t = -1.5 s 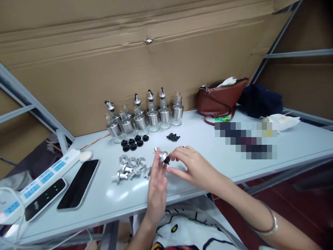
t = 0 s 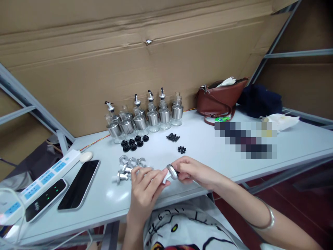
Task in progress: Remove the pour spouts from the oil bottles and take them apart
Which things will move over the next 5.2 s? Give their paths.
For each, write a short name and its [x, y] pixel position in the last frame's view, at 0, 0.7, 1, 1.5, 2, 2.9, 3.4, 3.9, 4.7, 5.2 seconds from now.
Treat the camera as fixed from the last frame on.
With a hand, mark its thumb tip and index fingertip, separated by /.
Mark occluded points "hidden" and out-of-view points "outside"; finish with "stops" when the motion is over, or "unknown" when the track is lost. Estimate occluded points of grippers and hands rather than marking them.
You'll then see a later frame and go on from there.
silver metal pour spout: [170, 174] [164, 184] [162, 185] [159, 185] [157, 172] [142, 173] [141, 172] [143, 172] [146, 176] [142, 178]
black ribbed stopper: [176, 172] [172, 182] [172, 185] [166, 150] [146, 143] [145, 146] stops
left hand: [166, 179]/[167, 171] [158, 191]/[156, 181] [154, 190]/[156, 185] [146, 182]/[153, 184] [151, 176]/[155, 172] [129, 174]/[120, 158] [132, 174]/[123, 158] [134, 177]/[124, 158] [135, 176]/[123, 158] [132, 174]/[125, 158]
right hand: [176, 172]/[184, 175] [171, 183]/[182, 189] [170, 189]/[172, 188] [174, 150]/[162, 147] [150, 141]/[148, 143] [140, 193]/[142, 160] [142, 190]/[140, 162] [148, 180]/[145, 158] [157, 183]/[148, 164] [150, 208]/[136, 199]

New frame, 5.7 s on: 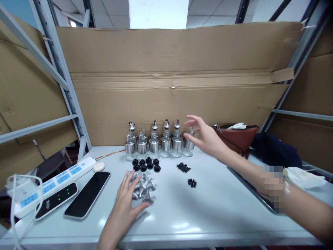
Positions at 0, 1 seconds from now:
glass oil bottle with steel sleeve: [177, 134] [186, 116]
silver metal pour spout: [177, 126] [195, 98]
left hand: [143, 199]/[142, 178] [131, 193]/[134, 187]
right hand: [184, 134]/[185, 120] [196, 92]/[191, 96]

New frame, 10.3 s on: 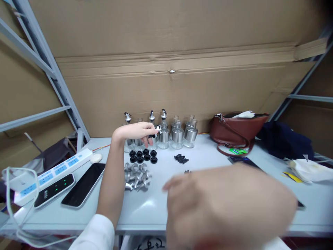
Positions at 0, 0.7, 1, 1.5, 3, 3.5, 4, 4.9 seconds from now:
silver metal pour spout: [157, 130] [161, 132] [162, 129] [158, 128] [137, 125] [131, 124] stops
small black spout cap: hidden [207, 172] [207, 172] [207, 172] [207, 172] [209, 176] [209, 177] [191, 170]
black spout flip lid: hidden [166, 126] [165, 123] [166, 123] [178, 155] hidden hidden hidden
small black spout tip: hidden hidden hidden hidden [141, 119] [135, 115] stops
left hand: [162, 133]/[154, 136] [168, 143]/[160, 137] [163, 139]/[158, 137] [158, 138]/[153, 138] [146, 133]/[141, 134] [143, 133]/[139, 132] stops
right hand: [179, 216]/[172, 214] [165, 135]/[168, 133] [168, 130]/[167, 131] [166, 125]/[164, 130] [183, 152]/[178, 154] [212, 177]/[207, 175] [215, 183]/[207, 176] [198, 179]/[192, 172]

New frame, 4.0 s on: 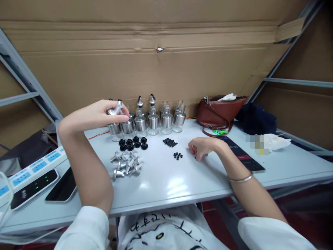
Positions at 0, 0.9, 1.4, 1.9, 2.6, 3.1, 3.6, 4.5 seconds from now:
silver metal pour spout: [116, 110] [114, 110] [114, 110] [115, 110] [115, 110] [122, 113] [144, 121] [145, 118]
small black spout cap: [196, 156] [180, 152] hidden hidden hidden hidden hidden hidden
small black spout tip: [120, 101] [119, 100] [119, 100] [119, 101] [120, 101] [127, 105] [149, 117] hidden
left hand: [129, 119]/[126, 119] [131, 118]/[126, 117] [132, 118]/[128, 116] [131, 118]/[128, 116] [132, 119]/[129, 116] [133, 121]/[133, 118] [149, 132]/[145, 126] [153, 123]/[148, 122]
right hand: [199, 161]/[193, 155] [185, 159]/[180, 154] [181, 163]/[172, 153] [179, 162]/[175, 160] [181, 163]/[174, 155] [171, 141]/[171, 137] [146, 124]/[149, 117] [149, 111]/[157, 119]

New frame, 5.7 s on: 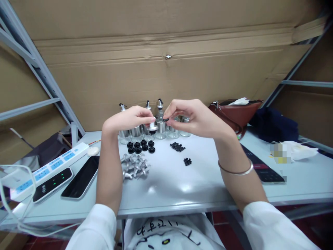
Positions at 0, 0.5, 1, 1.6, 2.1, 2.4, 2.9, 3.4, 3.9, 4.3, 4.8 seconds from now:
silver metal pour spout: [152, 126] [148, 129] [146, 128] [145, 127] [145, 127] [145, 127] [146, 128] [148, 127] [162, 119] [165, 118] [170, 105]
black ribbed stopper: [152, 132] [148, 134] [146, 133] [145, 133] [145, 133] [145, 133] [146, 134] [148, 132] [160, 125] [170, 118] [177, 104]
small black spout tip: [166, 120] [187, 151] [189, 156] [189, 158] hidden hidden hidden hidden hidden hidden hidden
left hand: [157, 121]/[151, 127] [152, 123]/[147, 129] [150, 122]/[145, 129] [148, 122]/[144, 128] [148, 122]/[144, 128] [149, 122]/[144, 128] [150, 123]/[145, 129] [151, 123]/[146, 128] [163, 118]/[159, 117] [164, 123]/[161, 120] [168, 109]/[167, 109]
right hand: [165, 121]/[163, 121] [189, 154]/[188, 152] [194, 158]/[188, 156] [197, 163]/[190, 158] [194, 166]/[186, 159] [193, 166]/[185, 159] [188, 168]/[182, 162] [157, 134]/[163, 135] [163, 126]/[162, 122] [167, 122]/[168, 124] [172, 100]/[177, 114]

